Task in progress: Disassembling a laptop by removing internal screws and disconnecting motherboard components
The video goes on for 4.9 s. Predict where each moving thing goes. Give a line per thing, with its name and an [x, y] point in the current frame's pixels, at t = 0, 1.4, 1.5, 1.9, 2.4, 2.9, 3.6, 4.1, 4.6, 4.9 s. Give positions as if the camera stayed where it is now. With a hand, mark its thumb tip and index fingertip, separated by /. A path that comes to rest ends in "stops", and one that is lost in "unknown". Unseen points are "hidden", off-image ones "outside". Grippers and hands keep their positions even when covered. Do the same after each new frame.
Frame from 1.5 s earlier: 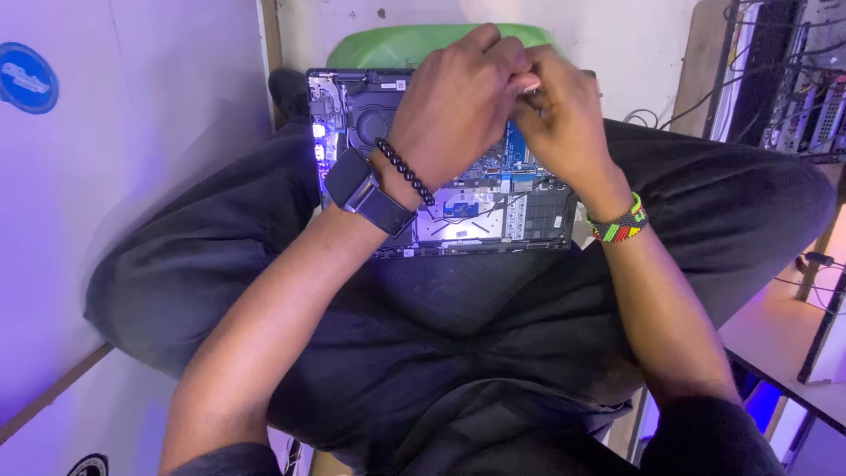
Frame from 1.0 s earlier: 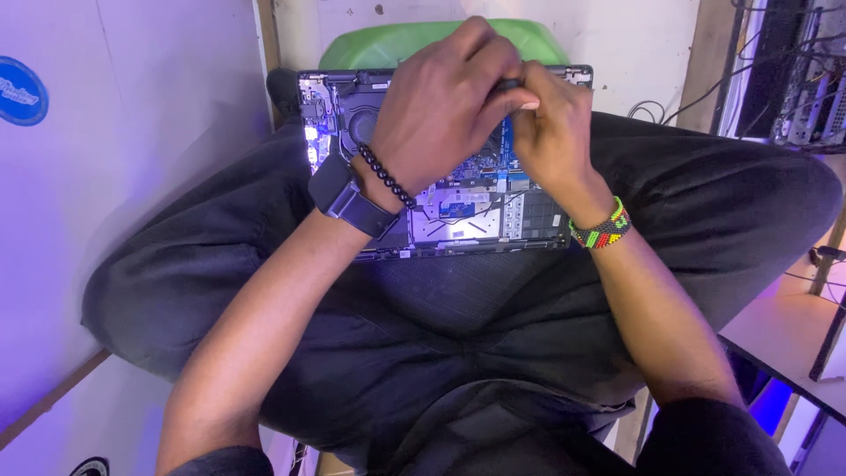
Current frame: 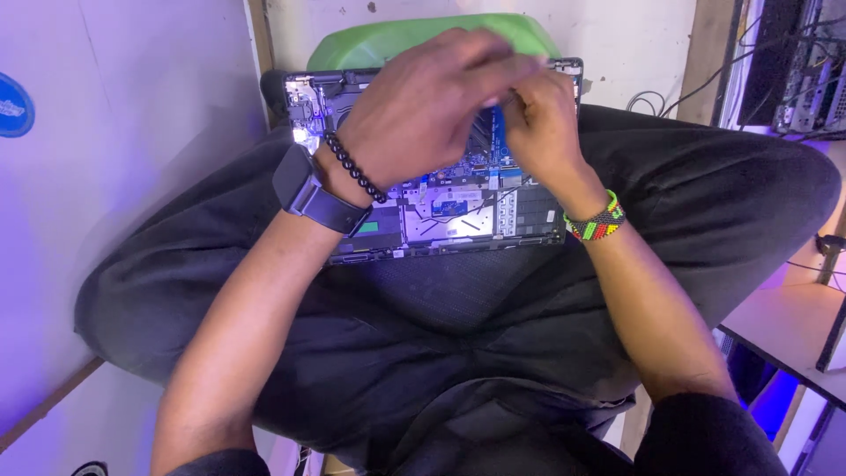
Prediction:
dark precision screwdriver: hidden [500, 91] [496, 89] [493, 89] [489, 89] [485, 89] [504, 72] [552, 156] [532, 147] [532, 147]
left hand: [474, 96]/[540, 60] [525, 104]/[478, 79] [528, 117]/[467, 79] [511, 88]/[484, 71] [472, 97]/[511, 84] [530, 105]/[465, 79] [527, 87]/[471, 82] [478, 160]/[484, 160] [478, 150]/[480, 158] [477, 148]/[478, 160]
right hand: [504, 88]/[503, 109] [504, 107]/[484, 88] [474, 90]/[495, 101] [492, 109]/[482, 78] [487, 89]/[485, 97] [482, 87]/[487, 102] [511, 103]/[503, 77] [534, 163]/[548, 150] [518, 149]/[529, 140] [516, 148]/[530, 142]

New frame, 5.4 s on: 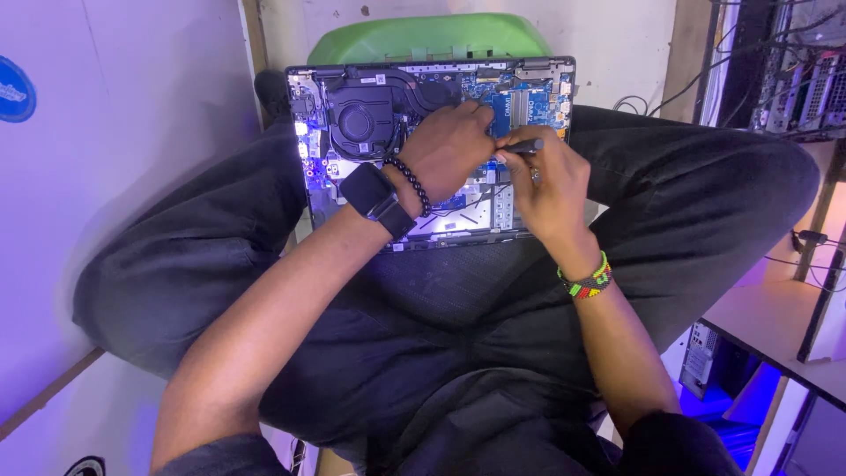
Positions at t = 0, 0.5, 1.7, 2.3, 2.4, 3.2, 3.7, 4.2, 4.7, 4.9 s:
dark precision screwdriver: [520, 147] hidden [515, 163] [535, 159] [526, 156] [529, 159] [534, 178] [530, 172] stops
left hand: [472, 142]/[474, 154] [530, 177]/[544, 167] [523, 156]/[510, 153] [491, 159]/[550, 152] [504, 159]/[543, 151] [544, 189]/[512, 155] [504, 183]/[540, 169] [545, 203]/[531, 155] [508, 169]/[529, 155] [518, 167]/[521, 156]
right hand: [499, 147]/[509, 144] [503, 177]/[493, 159] [503, 164]/[510, 134] [520, 147]/[519, 131] [520, 149]/[515, 127] [527, 151]/[523, 145] [505, 175]/[504, 125] [522, 159]/[516, 151] [504, 165]/[515, 127] [513, 161]/[517, 139]

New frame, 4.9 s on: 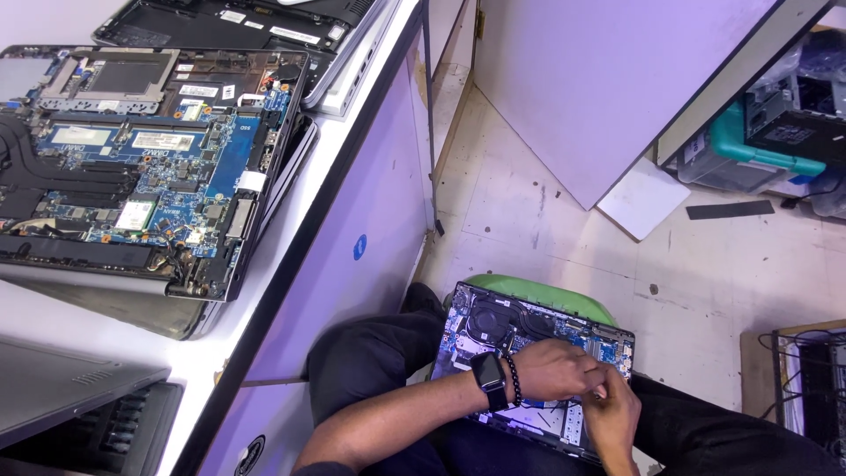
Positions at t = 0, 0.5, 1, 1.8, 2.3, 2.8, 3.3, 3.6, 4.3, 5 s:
left hand: [590, 384]/[593, 378] [573, 379]/[601, 378] [602, 393]/[585, 369] [584, 374]/[587, 369] [576, 371]/[580, 369] [581, 366]/[597, 367] [579, 365]/[593, 370] stops
right hand: [587, 389]/[591, 373] [579, 383]/[585, 379] [586, 392]/[587, 375] [584, 384]/[586, 376] [573, 377]/[574, 365] [585, 382]/[583, 374] [584, 381]/[583, 379] [585, 381]/[585, 379] [582, 380]/[585, 381] [577, 376]/[584, 384]

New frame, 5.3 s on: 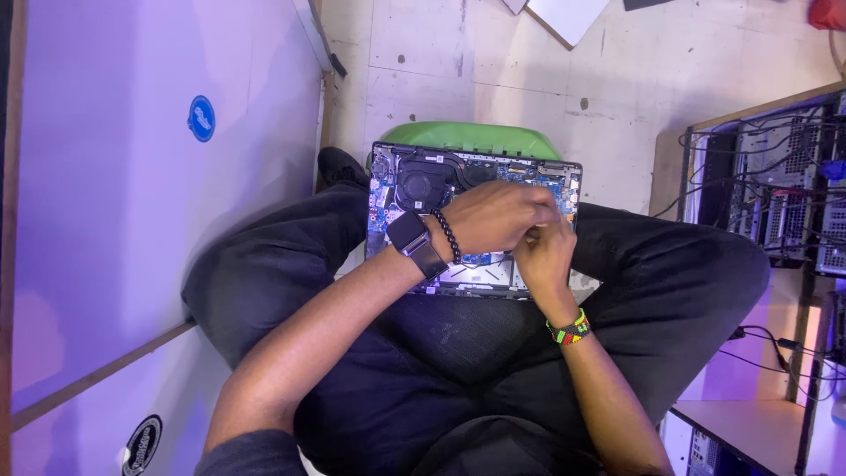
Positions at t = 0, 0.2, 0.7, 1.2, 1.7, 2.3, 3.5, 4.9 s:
left hand: [531, 219]/[548, 226] [530, 218]/[544, 223] [529, 216]/[549, 220] [533, 233]/[531, 226] [519, 222]/[540, 216] [529, 226]/[531, 225] [538, 231]/[522, 213] [544, 245]/[571, 211]
right hand: [518, 226]/[526, 231] [521, 224]/[530, 232] [518, 226]/[532, 240] [512, 232]/[519, 227] [507, 222]/[510, 221] [518, 222]/[526, 219] [512, 237]/[524, 211] [524, 231]/[519, 206]

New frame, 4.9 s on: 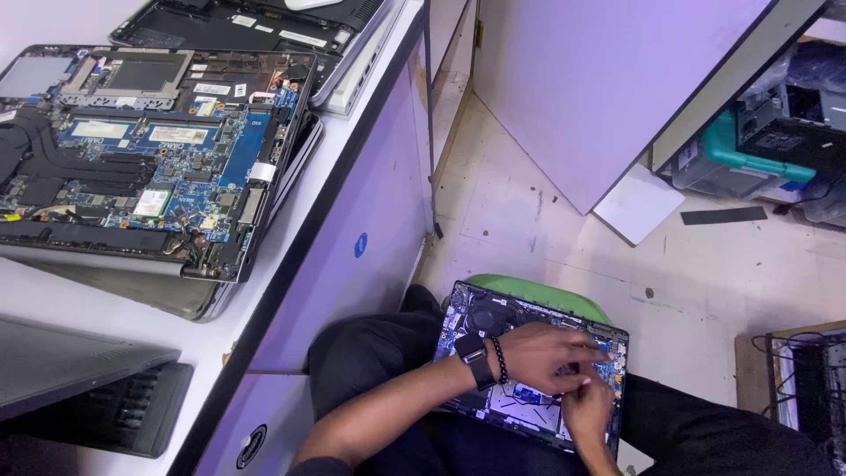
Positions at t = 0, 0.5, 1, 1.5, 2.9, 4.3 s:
dark precision screwdriver: [572, 372] [579, 376] [574, 377] [569, 370] [588, 355] [627, 356]
black and copper heatsink with heat pipe: [529, 317] [529, 317] [529, 317] [529, 317] hidden [560, 331]
left hand: [585, 380]/[609, 357] [591, 384]/[582, 359] [585, 370]/[580, 357] [553, 370]/[584, 373] [572, 345]/[566, 336] [525, 333]/[529, 334]
right hand: [576, 383]/[573, 359] [562, 375]/[575, 369] [556, 373]/[570, 355] [569, 371]/[569, 348] [582, 358]/[577, 351] [617, 353]/[630, 350]

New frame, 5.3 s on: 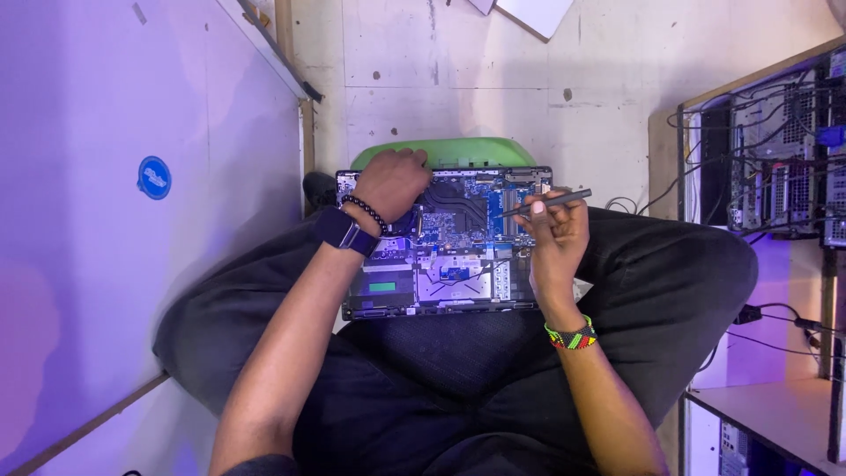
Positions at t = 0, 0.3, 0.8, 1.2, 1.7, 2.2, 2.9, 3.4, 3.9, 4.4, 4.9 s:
dark precision screwdriver: [550, 202] [555, 202] [553, 203] [553, 203] [564, 201] [566, 202] [565, 194] [475, 268] [471, 300] [467, 334] outside
black and copper heatsink with heat pipe: [442, 194] [457, 203] [467, 205] [465, 204] [461, 193] [454, 151] [442, 148] [430, 203] [376, 269] [365, 310] outside
left hand: [418, 185]/[417, 185] [441, 207]/[439, 207] [445, 206]/[445, 207] [452, 214]/[449, 199] [456, 203]/[449, 189] [451, 164]/[457, 155] [427, 132]/[442, 120] [415, 180]/[421, 168] [363, 272]/[353, 248] [342, 282]/[354, 256] [352, 234]/[357, 206]
right hand: [539, 203]/[551, 195] [543, 203]/[557, 194] [542, 203]/[554, 194] [543, 203]/[555, 194] [554, 201]/[566, 193] [557, 202]/[570, 195] [560, 203]/[554, 192] [450, 267]/[453, 251] [444, 289]/[432, 280] [444, 351]/[433, 335] outside

